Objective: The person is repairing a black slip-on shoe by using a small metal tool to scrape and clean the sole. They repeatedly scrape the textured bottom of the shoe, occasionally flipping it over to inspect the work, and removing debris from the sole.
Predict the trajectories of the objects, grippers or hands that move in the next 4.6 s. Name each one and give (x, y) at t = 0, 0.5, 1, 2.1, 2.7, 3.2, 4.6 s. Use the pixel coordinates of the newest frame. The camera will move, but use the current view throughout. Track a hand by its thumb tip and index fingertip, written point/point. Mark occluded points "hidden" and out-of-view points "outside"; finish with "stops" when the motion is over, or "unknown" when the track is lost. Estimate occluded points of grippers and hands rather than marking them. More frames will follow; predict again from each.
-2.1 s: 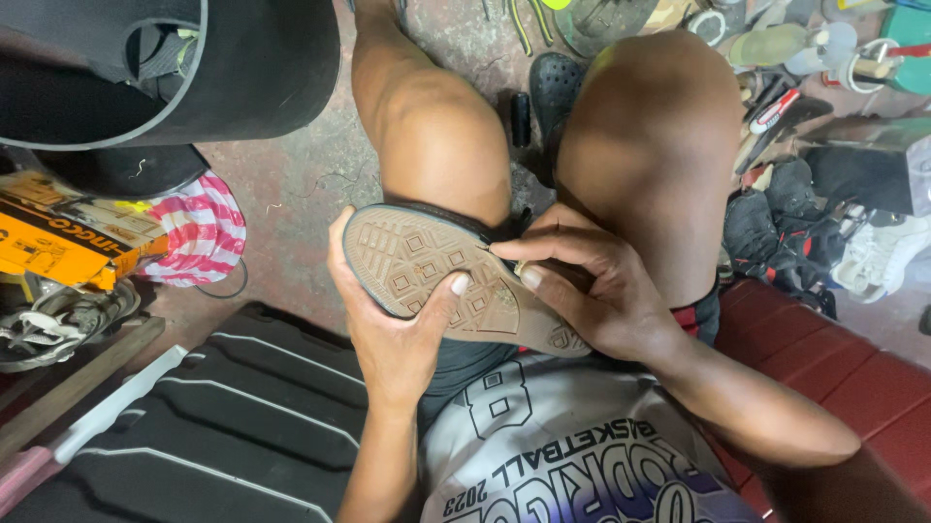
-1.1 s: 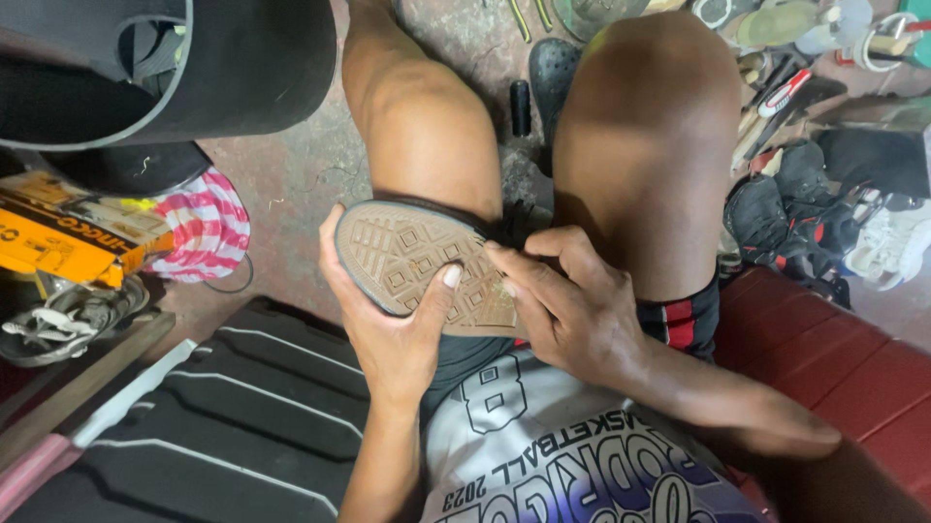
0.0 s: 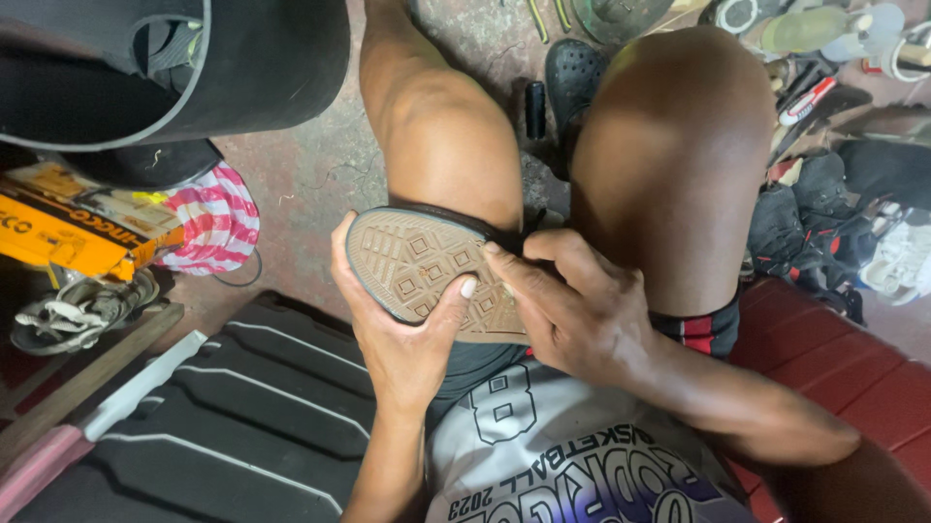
black slip-on shoe with tan sole: (474, 298) (474, 299) (472, 299) (472, 293) (464, 279) (458, 276) (467, 285)
small metal scraping tool: (490, 253) (487, 253) (471, 246) (479, 240) (467, 229) (448, 223) (469, 232)
left hand: (469, 282)/(349, 218) (470, 285)/(387, 240) (467, 283)/(384, 240) (472, 278)/(381, 229) (473, 275)/(380, 224) (467, 273)/(373, 218) (470, 280)/(381, 221)
right hand: (523, 281)/(496, 247) (515, 282)/(492, 249) (503, 280)/(474, 242) (505, 268)/(483, 237) (499, 262)/(471, 230) (482, 255)/(451, 221) (500, 268)/(475, 233)

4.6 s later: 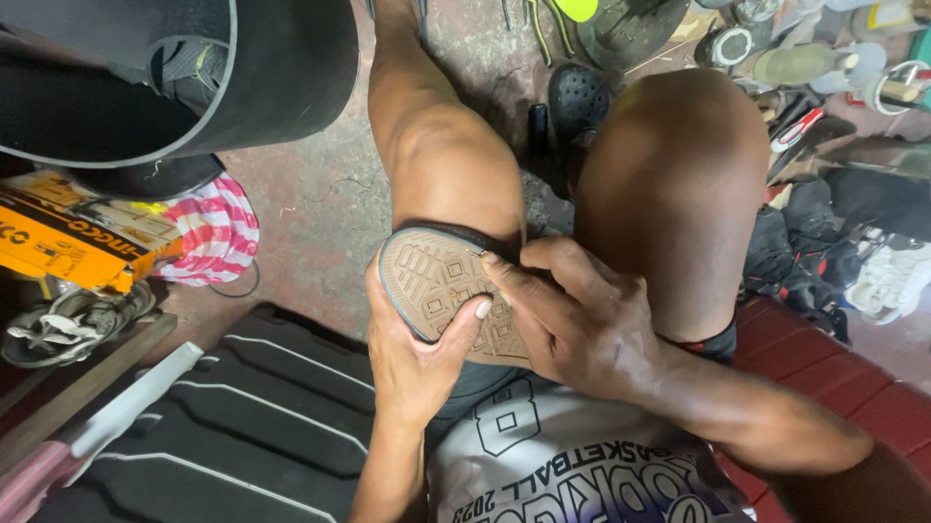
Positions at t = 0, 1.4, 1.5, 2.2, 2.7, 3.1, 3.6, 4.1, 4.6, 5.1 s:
black slip-on shoe with tan sole: (480, 308) (577, 305) (583, 307) (604, 284) (597, 281) (590, 278) (588, 281) (582, 291) (606, 325) (620, 300)
small metal scraping tool: (487, 259) (663, 300) (669, 298) (649, 225) (644, 214) (639, 210) (639, 201) (692, 255) (678, 265) (696, 243)
left hand: (483, 303)/(397, 243) (576, 281)/(546, 173) (585, 275)/(558, 170) (604, 264)/(571, 158) (602, 267)/(564, 160) (601, 270)/(561, 163) (605, 271)/(556, 164) (584, 268)/(563, 169) (628, 308)/(609, 218) (633, 300)/(618, 204)
right hand: (516, 293)/(494, 260) (644, 286)/(644, 247) (645, 283)/(649, 243) (650, 273)/(667, 230) (647, 263)/(659, 217) (645, 259)/(654, 214) (645, 245)/(655, 202) (667, 252)/(657, 212) (680, 305)/(692, 265) (695, 285)/(711, 243)

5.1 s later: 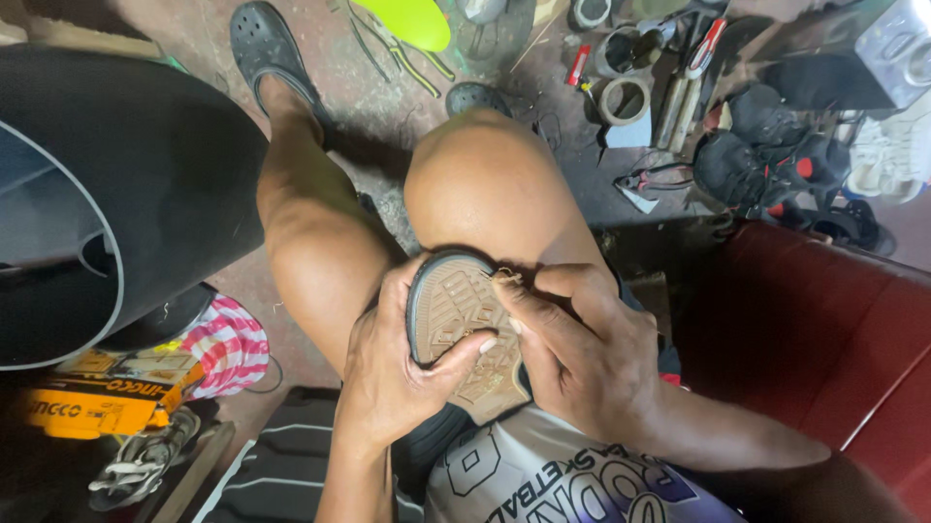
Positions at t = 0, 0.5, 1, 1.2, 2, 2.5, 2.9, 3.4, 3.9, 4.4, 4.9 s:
small metal scraping tool: (499, 280) (496, 276) (492, 271) (491, 263) (525, 279) (520, 277) (516, 272) (506, 266) (515, 266) (548, 286) (547, 272)
left hand: (490, 338)/(437, 258) (495, 341)/(440, 259) (496, 342)/(445, 258) (492, 337)/(442, 259) (498, 338)/(463, 293) (504, 332)/(464, 296) (504, 331)/(466, 292) (504, 331)/(466, 293) (500, 336)/(469, 297) (507, 351)/(483, 290) (515, 346)/(485, 291)
right hand: (521, 315)/(504, 280) (526, 309)/(503, 272) (528, 308)/(499, 274) (532, 292)/(500, 263) (551, 322)/(537, 292) (552, 310)/(532, 276) (551, 307)/(528, 275) (548, 302)/(516, 269) (562, 298)/(532, 265) (579, 314)/(557, 283) (592, 304)/(562, 277)

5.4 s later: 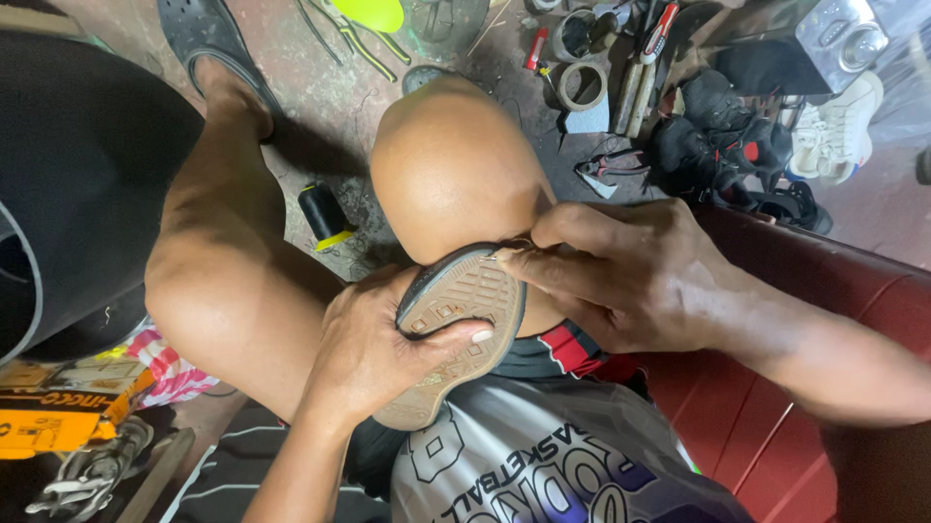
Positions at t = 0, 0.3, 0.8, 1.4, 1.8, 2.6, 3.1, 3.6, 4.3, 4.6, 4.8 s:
black slip-on shoe with tan sole: (445, 337) (446, 339) (414, 344) (388, 335) (366, 332) (341, 305) (350, 303) (346, 300) (346, 296) stops
small metal scraping tool: (496, 257) (493, 259) (503, 269) (508, 252) (486, 252) (502, 266) (506, 262) (498, 253) (483, 242) (478, 238) (469, 235)
left hand: (484, 335)/(451, 281) (485, 338)/(451, 280) (466, 344)/(429, 280) (494, 430)/(488, 401) (421, 342)/(420, 339) (423, 317)/(403, 275) (424, 319)/(410, 283) (420, 314)/(409, 282) stops
right hand: (542, 288)/(511, 258) (550, 267)/(509, 261) (539, 283)/(515, 271) (544, 272)/(521, 255) (529, 277)/(501, 255) (525, 308)/(510, 274) (536, 299)/(516, 267) (532, 285)/(512, 255) (526, 273)/(499, 242) (523, 259)/(494, 234) (517, 255)/(484, 235)

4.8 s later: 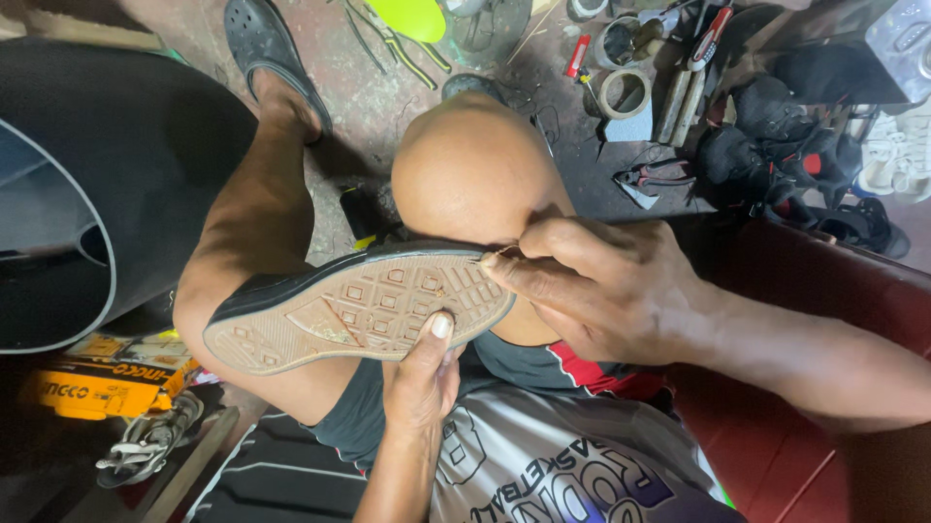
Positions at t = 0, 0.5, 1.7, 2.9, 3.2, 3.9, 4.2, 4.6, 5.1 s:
black slip-on shoe with tan sole: (361, 307) (358, 306) (358, 305) (373, 320) (368, 324) (372, 313) (388, 321) (385, 320) (381, 317)
small metal scraping tool: (483, 261) (466, 258) (437, 253) (487, 325) (484, 325) (483, 311) (498, 327) (501, 331) (499, 315)
left hand: (443, 323)/(434, 296) (445, 322)/(437, 295) (457, 317)/(444, 274) (452, 351)/(441, 299) (454, 356)/(437, 303) (450, 345)/(440, 306) (451, 346)/(442, 308) (449, 350)/(443, 305) (455, 342)/(446, 303)
right hand: (531, 282)/(497, 263) (517, 279)/(476, 258) (509, 292)/(452, 254) (522, 356)/(497, 333) (519, 355)/(491, 329) (522, 341)/(486, 318) (539, 345)/(504, 328) (545, 358)/(507, 335) (534, 352)/(505, 324)

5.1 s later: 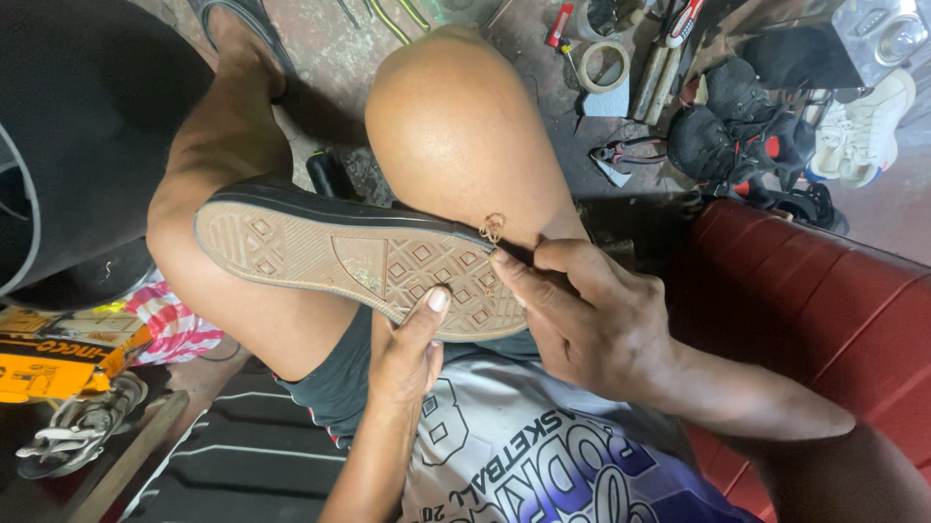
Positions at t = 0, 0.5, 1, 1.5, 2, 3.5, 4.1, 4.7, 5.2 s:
black slip-on shoe with tan sole: (364, 261) (358, 261) (364, 258) (359, 261) (370, 263) (383, 260) (385, 259) (384, 263) (387, 289)
small metal scraping tool: (495, 253) (479, 241) (468, 235) (447, 233) (446, 233) (458, 244) (443, 242) (423, 245) (465, 299)
left hand: (441, 294)/(429, 259) (436, 291)/(432, 263) (438, 293)/(432, 260) (441, 291)/(430, 245) (442, 304)/(434, 262) (354, 249)/(360, 214) (359, 247)/(360, 213) (356, 250)/(356, 215) (344, 278)/(338, 227)
right hand: (528, 293)/(502, 259) (520, 278)/(486, 246) (515, 274)/(478, 239) (500, 269)/(458, 234) (497, 261)/(458, 235) (500, 287)/(463, 252) (493, 283)/(450, 250) (475, 286)/(438, 259) (512, 320)/(472, 296)

